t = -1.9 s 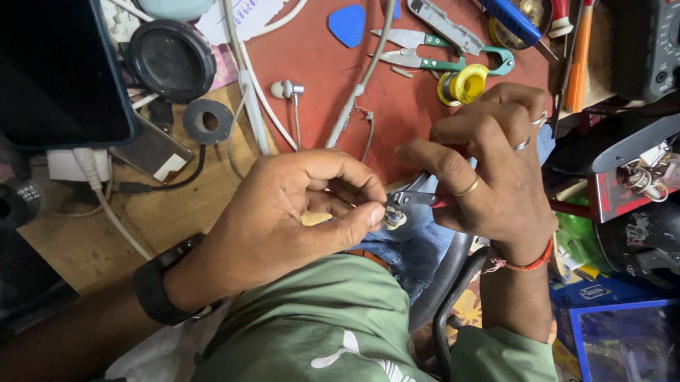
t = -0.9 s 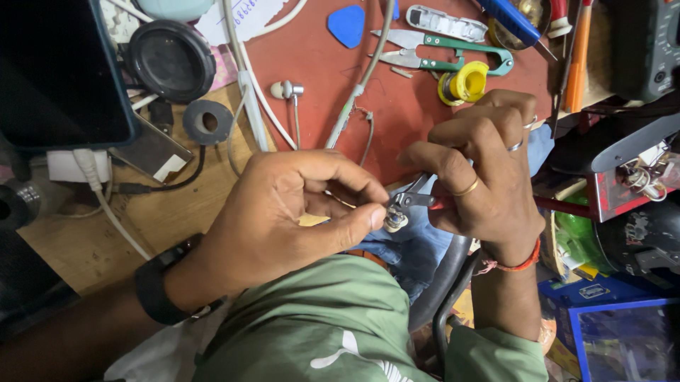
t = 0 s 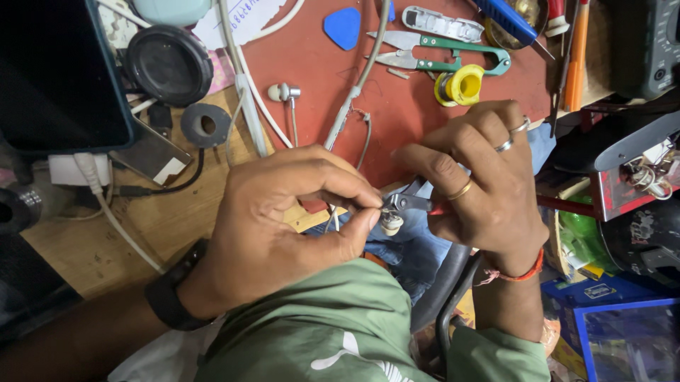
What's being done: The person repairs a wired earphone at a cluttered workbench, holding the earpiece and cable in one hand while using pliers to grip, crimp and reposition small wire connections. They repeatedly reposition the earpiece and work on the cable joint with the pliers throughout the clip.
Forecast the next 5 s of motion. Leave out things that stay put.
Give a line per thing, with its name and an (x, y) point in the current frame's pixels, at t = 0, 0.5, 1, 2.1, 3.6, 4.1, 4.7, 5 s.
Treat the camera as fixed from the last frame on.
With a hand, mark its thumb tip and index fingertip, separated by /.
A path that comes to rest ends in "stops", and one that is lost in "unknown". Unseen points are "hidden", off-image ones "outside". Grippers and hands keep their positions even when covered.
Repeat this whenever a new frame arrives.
red-handled cutting pliers: (420, 204) (369, 198) (338, 180) (409, 183) (420, 190) (420, 197) stops
silver earpiece with white tip and short wire: (390, 221) (354, 223) hidden (390, 205) (395, 216) stops
left hand: (368, 221)/(371, 202) (344, 193)/(347, 174) (333, 146)/(340, 129) (364, 207)/(370, 189) (369, 214)/(380, 201) (371, 221)/(383, 211) (372, 222)/(384, 208) (370, 217)/(383, 204)
right hand: (421, 196)/(405, 148) (384, 211)/(378, 157) (359, 195)/(357, 143) (415, 170)/(402, 118) (433, 175)/(406, 122) (433, 176)/(413, 135) (426, 185)/(417, 149) (428, 183)/(419, 149)

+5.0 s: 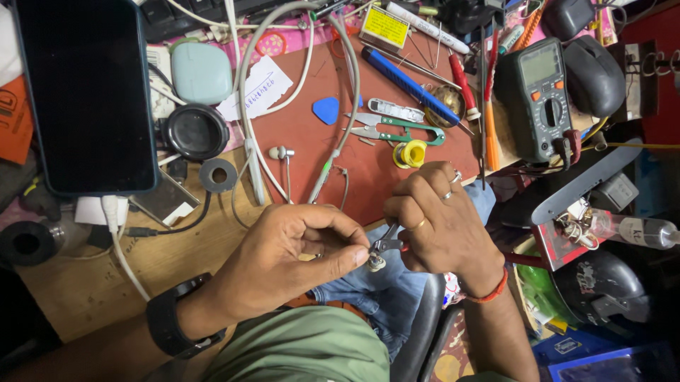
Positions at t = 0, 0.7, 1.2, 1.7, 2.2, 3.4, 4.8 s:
red-handled cutting pliers: (392, 244) (386, 234) (385, 236) (384, 238) (384, 237) (386, 237) (384, 223)
silver earpiece with white tip and short wire: (376, 261) (379, 242) (378, 243) (376, 243) (374, 239) (373, 227) (374, 225)
left hand: (357, 258)/(366, 249) (350, 245)/(356, 229) (352, 242)/(356, 228) (350, 241)/(354, 227) (347, 237)/(352, 224) (345, 234)/(351, 215) (345, 233)/(354, 217)
right hand: (401, 233)/(392, 205) (399, 239)/(387, 194) (392, 243)/(384, 201) (386, 242)/(381, 205) (384, 241)/(381, 211) (387, 239)/(377, 201) (390, 228)/(375, 190)

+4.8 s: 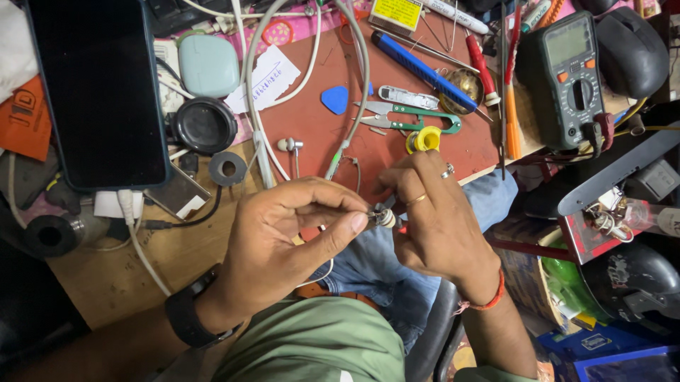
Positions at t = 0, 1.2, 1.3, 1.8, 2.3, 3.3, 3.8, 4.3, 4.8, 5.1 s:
red-handled cutting pliers: (395, 215) (402, 222) (403, 222) (410, 217) (415, 216) (429, 56) stops
silver earpiece with white tip and short wire: (384, 218) (382, 242) (383, 242) (379, 237) (379, 226) (348, 193) (345, 196) (344, 204) (343, 213) (347, 220)
left hand: (354, 226)/(362, 209) (365, 236)/(366, 224) (365, 237)/(366, 224) (362, 232)/(365, 219) (361, 233)/(360, 218) (334, 217)/(337, 188) (334, 217)/(333, 193) (332, 226)/(327, 198) (322, 227)/(319, 200) (331, 235)/(323, 210)
right hand: (403, 221)/(386, 181) (419, 217)/(402, 181) (419, 217)/(402, 184) (431, 213)/(411, 165) (437, 225)/(414, 165) (413, 201)/(418, 177) (346, 232)/(360, 228) (338, 242)/(356, 240) (340, 251)/(353, 244) (346, 248)/(360, 238)

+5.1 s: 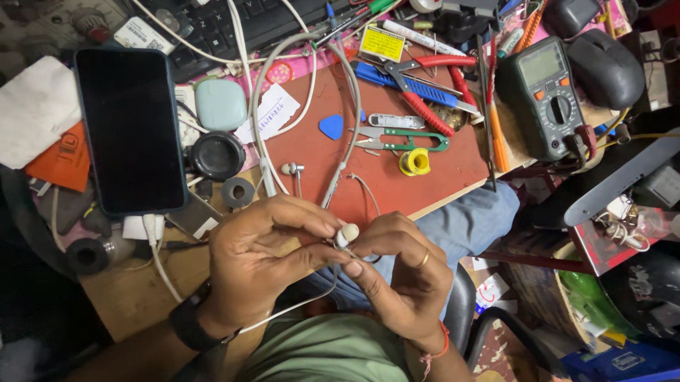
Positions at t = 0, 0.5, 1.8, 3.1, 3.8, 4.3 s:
silver earpiece with white tip and short wire: (345, 236) (348, 233) (364, 241) (369, 252) stops
left hand: (331, 250)/(323, 226) (330, 249)/(326, 226) (347, 263)/(346, 239) (349, 264)/(354, 240) (349, 257)/(351, 238) (348, 258)/(352, 241)
right hand: (346, 262)/(359, 252) (354, 262)/(365, 247) (376, 237)/(385, 230) (380, 251)/(383, 236) (379, 243)/(376, 234) (373, 252)/(377, 239)

